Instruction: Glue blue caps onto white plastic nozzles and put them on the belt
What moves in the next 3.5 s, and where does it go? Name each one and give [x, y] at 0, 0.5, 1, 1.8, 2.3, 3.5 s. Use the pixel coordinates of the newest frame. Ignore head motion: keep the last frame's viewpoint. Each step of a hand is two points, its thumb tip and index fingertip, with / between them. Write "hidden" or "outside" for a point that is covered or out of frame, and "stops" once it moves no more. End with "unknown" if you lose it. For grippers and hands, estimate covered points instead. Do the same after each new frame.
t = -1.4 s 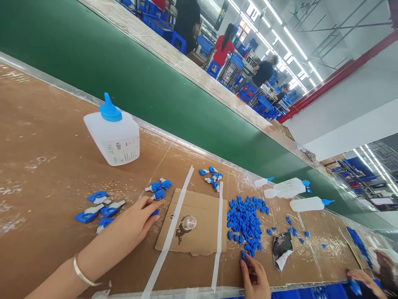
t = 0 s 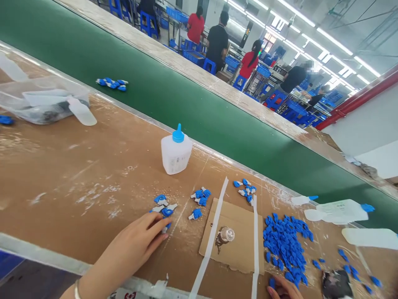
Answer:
blue and white nozzle: [167, 227] [172, 230] [187, 244] [227, 260] [221, 259] hidden
small blue cap: hidden hidden [240, 252] [242, 265] hidden hidden
left hand: [163, 231]/[171, 224] [173, 233]/[179, 227] [185, 244]/[195, 239] [226, 253]/[231, 253] [229, 260]/[226, 259] [175, 214]/[174, 212]

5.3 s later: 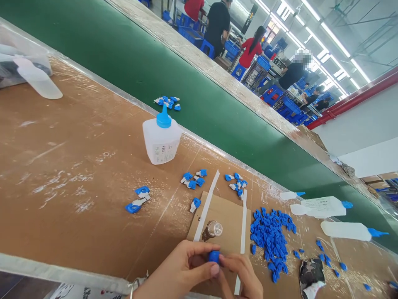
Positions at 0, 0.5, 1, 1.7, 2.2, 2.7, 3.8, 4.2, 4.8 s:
blue and white nozzle: [213, 257] [177, 215] [181, 199] [181, 199] [181, 199] [181, 199] hidden hidden hidden
blue and white nozzle: [134, 206] [134, 206] [137, 204] [157, 225] [213, 261] [185, 238] [184, 211] stops
blue and white nozzle: [143, 192] [143, 192] [143, 192] [143, 192] [143, 192] [143, 192] [145, 190] [154, 199] [152, 216]
small blue cap: [253, 249] [254, 249] [238, 244] [225, 231] hidden hidden hidden hidden hidden
small blue cap: hidden hidden hidden hidden hidden hidden hidden [247, 249] [218, 225]
left hand: [221, 265]/[223, 252] [181, 215]/[183, 208] [145, 204]/[148, 195] [152, 229]/[168, 223] [212, 261]/[221, 248] [196, 245]/[199, 239] [143, 189]/[143, 184] [150, 199]/[161, 195] [150, 216]/[162, 211]

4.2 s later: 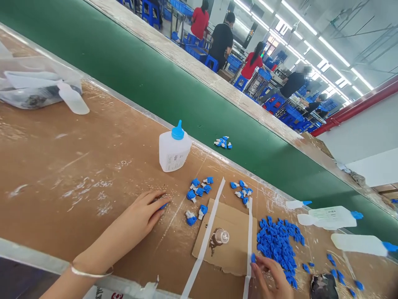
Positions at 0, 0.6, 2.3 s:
blue and white nozzle: [164, 205] [163, 221] [183, 200]
small blue cap: [253, 258] [224, 232] hidden
left hand: [161, 205]/[170, 201] [162, 221]/[172, 217] [187, 213]/[185, 195]
right hand: [253, 265]/[252, 259] [224, 236]/[222, 238] [238, 237]/[229, 224]

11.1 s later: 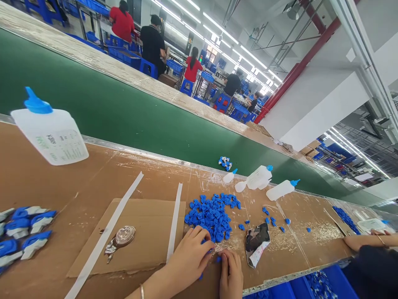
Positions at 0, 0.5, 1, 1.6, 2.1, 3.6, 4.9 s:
pile of blue caps: [210, 216] [209, 223] [209, 223] [209, 224] [210, 221] [210, 225] [210, 220]
left hand: [207, 252]/[214, 254] [206, 297]/[214, 297] unknown
right hand: [222, 258]/[215, 255] [223, 252]/[219, 252] [222, 262]/[217, 250] [207, 280]/[215, 256] [222, 263]/[219, 250] [227, 250]/[221, 249] [216, 241]/[213, 245]

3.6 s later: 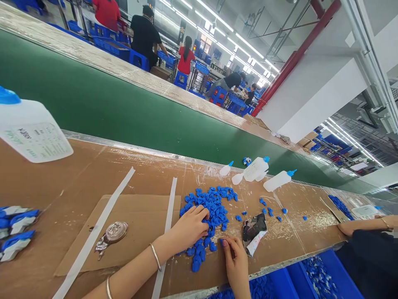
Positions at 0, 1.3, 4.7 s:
pile of blue caps: [207, 216] [207, 212] [144, 198]
left hand: [206, 233]/[204, 234] [205, 230]/[206, 232] [31, 250]/[90, 237]
right hand: [224, 239]/[218, 239] [214, 232]/[211, 236] [81, 249]/[97, 242]

